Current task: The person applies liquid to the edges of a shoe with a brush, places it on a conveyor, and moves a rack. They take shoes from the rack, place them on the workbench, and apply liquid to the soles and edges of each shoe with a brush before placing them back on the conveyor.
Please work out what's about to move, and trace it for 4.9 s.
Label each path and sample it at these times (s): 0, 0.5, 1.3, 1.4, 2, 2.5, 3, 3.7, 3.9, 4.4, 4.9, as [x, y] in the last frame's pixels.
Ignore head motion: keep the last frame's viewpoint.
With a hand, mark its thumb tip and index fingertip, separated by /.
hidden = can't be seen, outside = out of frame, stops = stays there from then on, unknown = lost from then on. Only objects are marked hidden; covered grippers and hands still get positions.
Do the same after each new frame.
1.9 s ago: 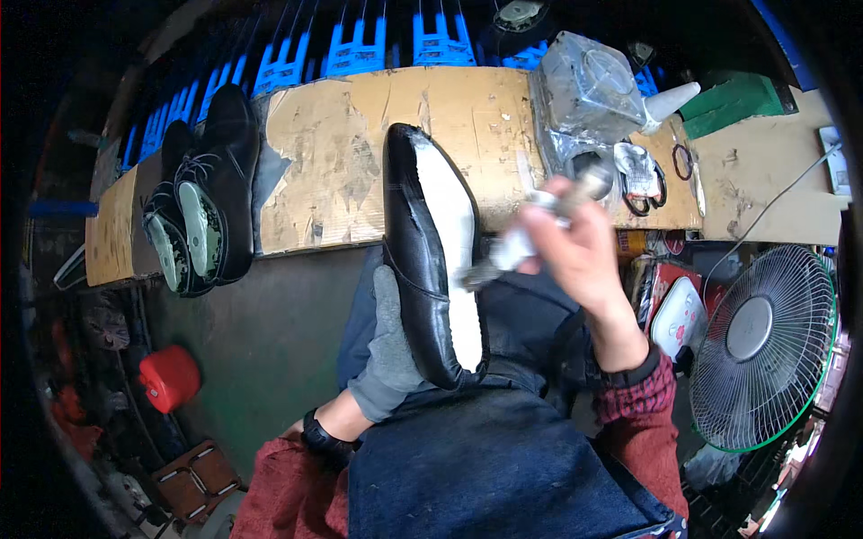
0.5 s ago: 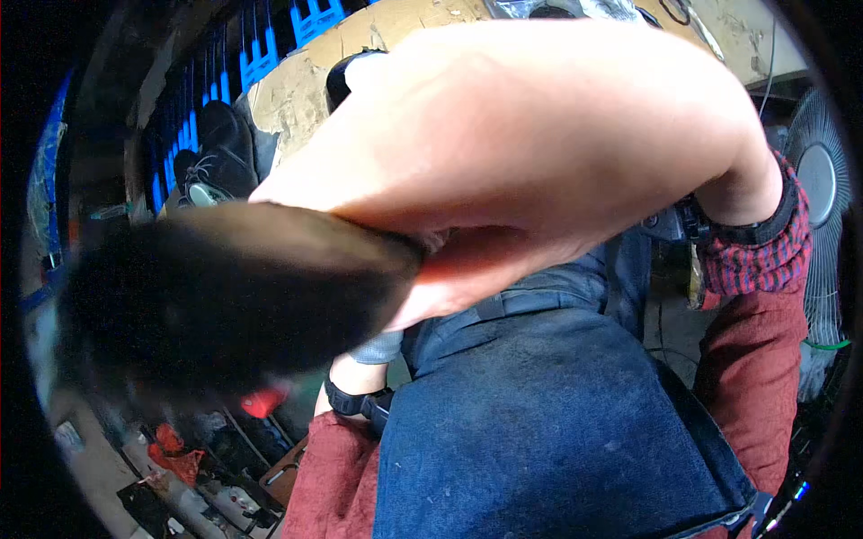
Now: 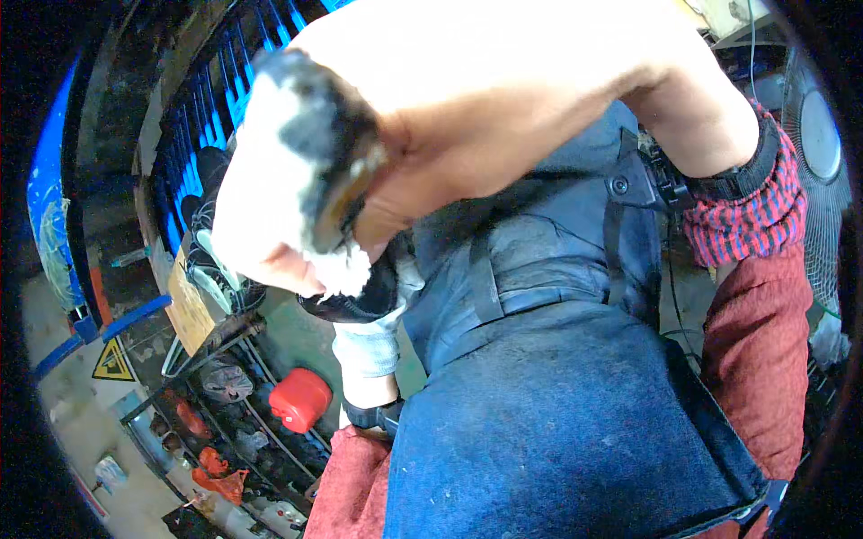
brush with white-wrapped handle: [330, 189] [161, 258] [292, 56] [254, 132] outside outside [397, 146] [553, 26] [577, 18] outside outside
black leather shoe: [353, 290] [355, 310] [351, 200] [361, 277] [340, 155] [309, 161] [282, 166] [231, 25] outside [264, 7] [264, 7]
black leather shoe: [222, 263] [222, 263] [222, 263] [222, 263] [222, 263] [222, 263] [222, 263] [222, 263] [222, 263] [169, 208] [188, 189]
left hand: [335, 191]/[373, 160] [334, 226]/[362, 195] [416, 196]/[377, 148] [384, 217]/[351, 190] [342, 216]/[331, 195] [308, 216]/[311, 184] [275, 207]/[291, 166] [258, 12]/[222, 43] outside/[277, 4] [226, 174]/[181, 179] [259, 207]/[214, 140]
right hand: [378, 281]/[344, 223] [386, 227]/[375, 203] [311, 158]/[340, 97] [287, 192]/[312, 128] outside [313, 2]/outside [383, 160]/[383, 139] [545, 14]/[555, 12] [571, 7]/[579, 7] outside outside

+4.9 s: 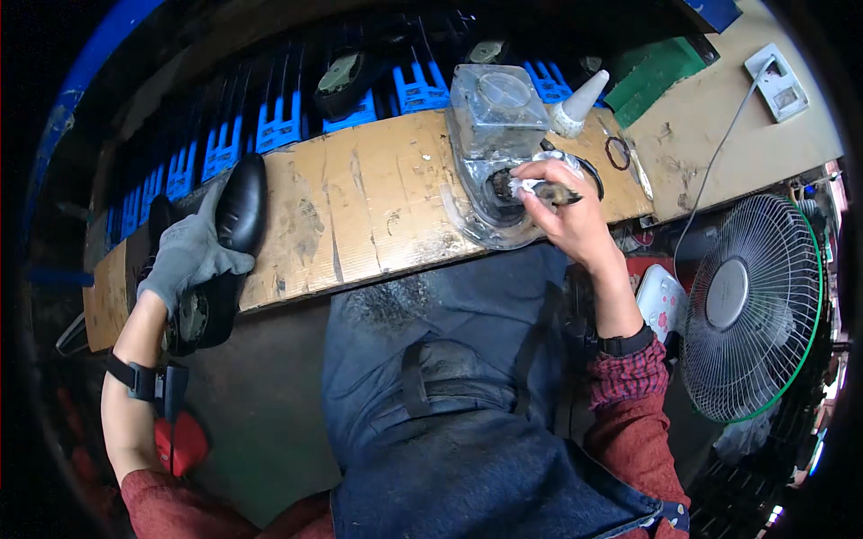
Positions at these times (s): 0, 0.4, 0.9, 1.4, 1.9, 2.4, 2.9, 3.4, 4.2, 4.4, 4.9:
brush with white-wrapped handle: [535, 190] [560, 202] [373, 194] [354, 160] [385, 258] [426, 429] [468, 297] [387, 216] [532, 177] [555, 189] [365, 165]
black leather shoe: [222, 249] [248, 256] [352, 327] [352, 335] [351, 335] [347, 323] [337, 297] [359, 303] [343, 306] [358, 300] [373, 299]
left hand: [238, 269]/[218, 177] [261, 253]/[191, 202] [311, 320]/[307, 290] [316, 334]/[311, 300] [313, 323]/[308, 293] [332, 312]/[294, 275] [340, 389]/[313, 278] [356, 395]/[342, 298] [307, 337]/[370, 322] [311, 328]/[367, 314] [335, 327]/[365, 308]
right hand: [521, 195]/[524, 178] [546, 200]/[549, 191] [367, 182]/[369, 190] [338, 150]/[350, 161] [364, 239]/[367, 249] [397, 444]/[407, 410] [432, 294]/[445, 280] [366, 202]/[385, 181] [521, 174]/[536, 172] [544, 179]/[551, 183] [348, 158]/[366, 168]

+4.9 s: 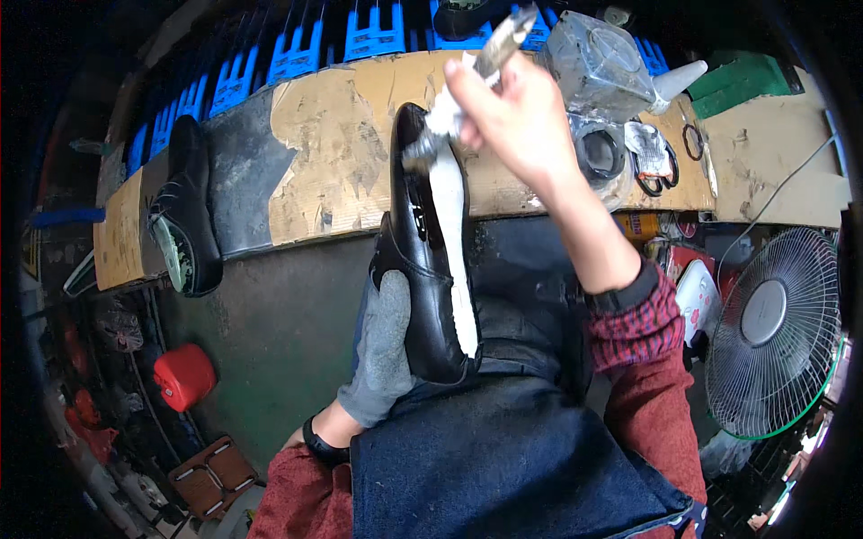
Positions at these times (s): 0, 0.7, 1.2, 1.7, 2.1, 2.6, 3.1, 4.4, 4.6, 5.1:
brush with white-wrapped handle: [465, 92] [504, 290] [407, 406] [522, 328] [551, 307] [506, 356] [480, 238] [629, 209] [634, 186] [529, 71]
black leather shoe: [431, 245] [429, 257] [415, 306] [396, 371] [415, 356] [404, 369] [405, 353] [306, 244] [122, 354] [391, 380]
left hand: [395, 277]/[426, 256] [380, 268]/[437, 254] [333, 306]/[360, 273] [340, 293]/[393, 270] [354, 299]/[411, 280] [332, 288]/[377, 253] [346, 301]/[407, 272] [279, 314]/[349, 273] [251, 314]/[274, 262] [319, 363]/[278, 299]
right hand: [448, 79]/[463, 96] [475, 288]/[495, 284] [492, 388]/[500, 353] [567, 411]/[571, 389] [559, 357]/[550, 309] [546, 390]/[522, 355] [499, 282]/[494, 236] [648, 197]/[639, 190] [650, 170]/[638, 163] [557, 36]/[520, 50]

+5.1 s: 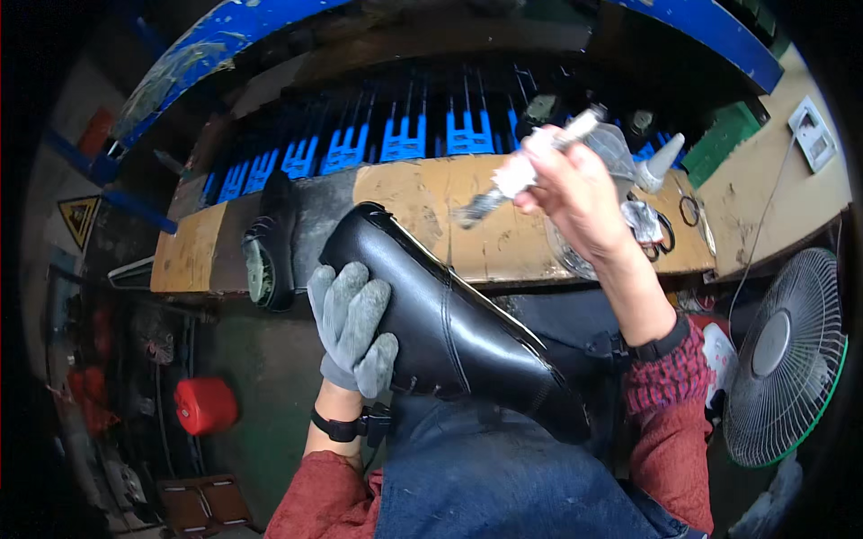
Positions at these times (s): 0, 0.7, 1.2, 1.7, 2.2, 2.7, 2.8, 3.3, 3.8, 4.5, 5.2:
brush with white-wrapped handle: [529, 167] [507, 164] [550, 233] [661, 255] [687, 280] [650, 260] [644, 239] [621, 228] [652, 253] [501, 232] [505, 248]
black leather shoe: [445, 323] [483, 344] [485, 331] [491, 243] [443, 83] [474, 117] stops
black leather shoe: [270, 245] [270, 245] [270, 245] [270, 245] [270, 245] [270, 245] [276, 247] [293, 254] [464, 302] [451, 329] [453, 332]
left hand: [388, 341]/[377, 284] [433, 372]/[435, 319] [414, 356]/[406, 298] [412, 262]/[386, 216] [474, 111]/[451, 106] [309, 191]/[275, 198] [300, 231]/[263, 219] [304, 254]/[277, 202] [438, 289]/[429, 253] [427, 343]/[423, 298] [425, 329]/[422, 291]
right hand: [540, 147]/[525, 156] [487, 155]/[495, 165] [533, 224]/[536, 226] [678, 226]/[667, 235] [700, 259]/[688, 267] [665, 250]/[657, 247] [647, 233]/[643, 230] [612, 231]/[618, 219] [648, 240]/[645, 241] [491, 214]/[494, 227] [492, 232]/[495, 245]

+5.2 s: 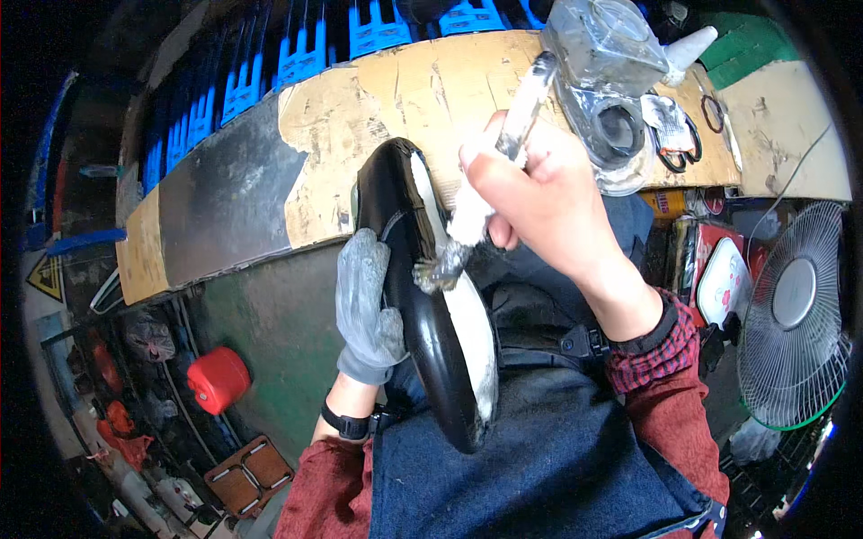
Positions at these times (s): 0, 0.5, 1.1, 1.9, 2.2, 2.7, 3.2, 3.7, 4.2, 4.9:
brush with white-wrapped handle: [485, 182] [445, 110] [575, 354] [750, 290] [695, 110] [597, 254] [652, 122] [499, 142] [514, 197] [432, 361]
black leather shoe: [429, 296] [434, 300] [431, 312] [445, 264] [467, 277] [455, 247] [455, 240] [467, 237] [467, 243] [441, 155]
left hand: [392, 298]/[379, 242] [399, 290]/[379, 242] [410, 263]/[379, 226] [449, 385]/[451, 246] [462, 370]/[467, 262] [441, 313]/[472, 228] [390, 260]/[464, 234] [452, 277]/[473, 228] [494, 274]/[487, 235] [466, 269]/[452, 233]
right hand: [461, 159]/[469, 178] [435, 94]/[440, 117] [539, 326]/[561, 306] [822, 230]/[768, 216] [701, 59]/[684, 62] [549, 262]/[566, 249] [639, 115]/[650, 124] [481, 137]/[500, 137] [489, 185]/[504, 179] [475, 403]/[493, 344]

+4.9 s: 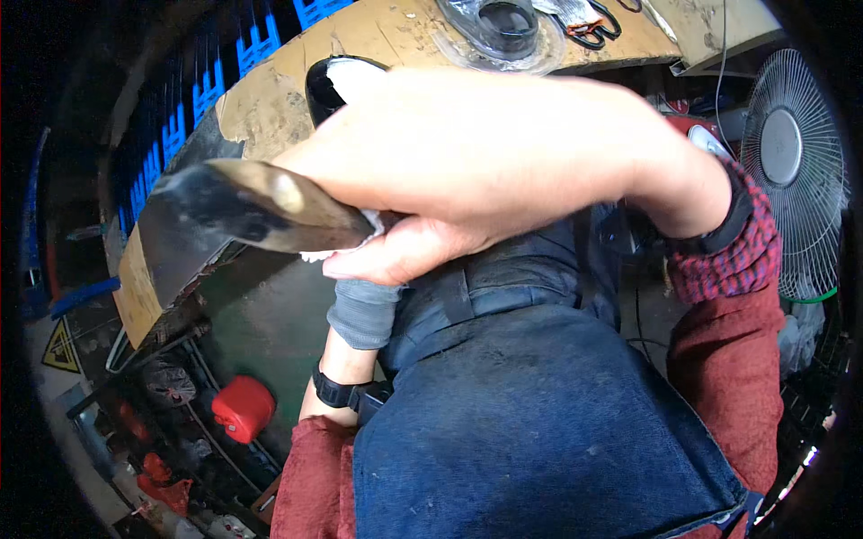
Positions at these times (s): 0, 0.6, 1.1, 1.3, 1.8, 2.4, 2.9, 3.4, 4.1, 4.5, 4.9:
brush with white-wrapped handle: [290, 216] [384, 176] [141, 98] [153, 199] [433, 34] outside outside outside [434, 120] [462, 193] outside
black leather shoe: [340, 92] [327, 269] [336, 277] [334, 292] [336, 195] [358, 152] [357, 143] [338, 135] [304, 127] [290, 116] [322, 128]
left hand: [404, 197]/[380, 165] [363, 207]/[351, 162] [309, 204]/[344, 168] [309, 213]/[332, 182] [388, 186]/[366, 150] [340, 207]/[312, 188] [323, 202]/[317, 177] [295, 197]/[304, 166] [263, 180]/[275, 142] [254, 167]/[267, 142] [307, 210]/[271, 179]
right hand: [358, 268]/[359, 194] [388, 226]/[348, 136] [296, 127]/[313, 88] [359, 177]/[360, 118] [540, 160]/[503, 98] outside outside outside [411, 129]/[419, 112] [441, 215]/[444, 189] outside

